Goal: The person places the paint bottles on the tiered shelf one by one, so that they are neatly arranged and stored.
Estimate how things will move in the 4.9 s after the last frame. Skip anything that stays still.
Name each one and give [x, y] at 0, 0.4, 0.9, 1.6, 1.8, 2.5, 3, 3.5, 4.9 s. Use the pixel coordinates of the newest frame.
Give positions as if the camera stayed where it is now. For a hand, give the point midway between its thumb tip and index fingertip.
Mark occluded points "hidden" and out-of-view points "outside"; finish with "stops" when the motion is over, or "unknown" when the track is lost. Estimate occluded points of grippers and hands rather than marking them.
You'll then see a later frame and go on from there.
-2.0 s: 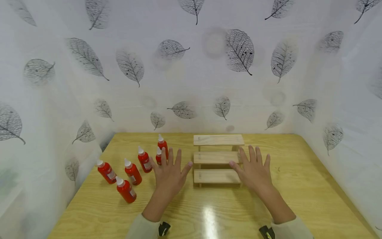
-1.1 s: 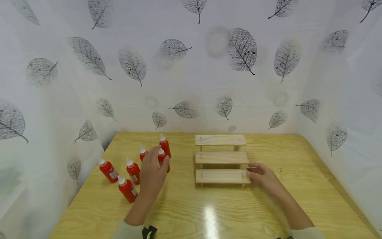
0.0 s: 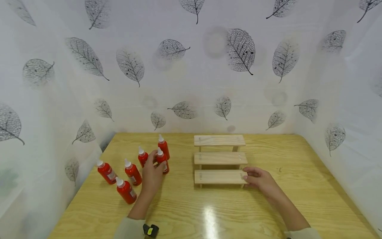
red paint bottle with white cap: [162, 162] [168, 157] [179, 147] [208, 132] [215, 131] [230, 128] stops
left hand: [161, 156] [167, 150] [178, 139] [209, 123] [216, 122] [232, 119] [233, 118] [213, 126] [120, 181]

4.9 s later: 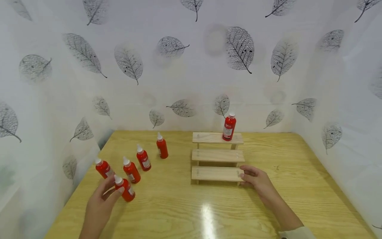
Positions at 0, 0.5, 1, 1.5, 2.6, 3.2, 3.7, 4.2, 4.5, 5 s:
red paint bottle with white cap: [125, 189] [126, 189] [152, 176] [180, 152] [209, 127] stops
left hand: [118, 179] [123, 184] [149, 170] [179, 146] [210, 119] [188, 129] [144, 149] [121, 165] [126, 166] [127, 164]

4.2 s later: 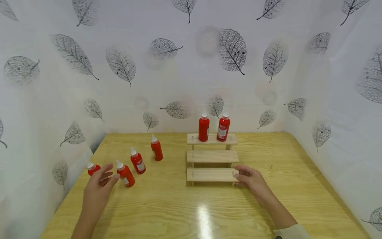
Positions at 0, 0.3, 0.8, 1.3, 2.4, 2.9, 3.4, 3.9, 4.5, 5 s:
red paint bottle with white cap: [125, 175] [126, 175] [126, 175] [146, 166] [217, 149] [224, 146] stops
left hand: [115, 169] [120, 169] [121, 168] [140, 159] [218, 142] [226, 139] [220, 141] [177, 140] [156, 141] [156, 142]

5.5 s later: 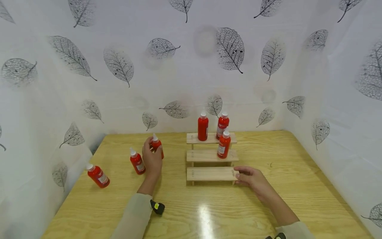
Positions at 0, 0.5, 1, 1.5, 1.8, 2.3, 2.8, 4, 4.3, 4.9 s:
red paint bottle with white cap: [158, 147] [166, 146] [180, 146] [196, 147] [201, 146] stops
left hand: [156, 141] [164, 140] [179, 139] [196, 139] [202, 138] [204, 137] [192, 142] [132, 156] stops

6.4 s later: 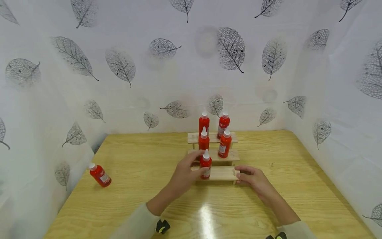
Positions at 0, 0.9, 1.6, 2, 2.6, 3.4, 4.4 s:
red paint bottle with white cap: [205, 165] [226, 164] stops
left hand: [207, 160] [229, 159] [217, 159] [191, 165] [135, 166] [90, 167] [94, 165]

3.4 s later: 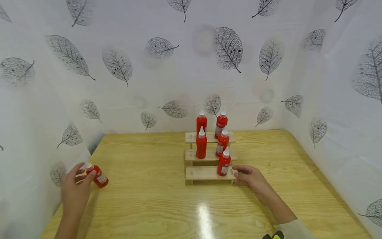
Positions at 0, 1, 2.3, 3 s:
red paint bottle with white cap: [97, 175] [99, 172] [169, 162] [195, 163]
left hand: [87, 167] [91, 165] [168, 155] [196, 156]

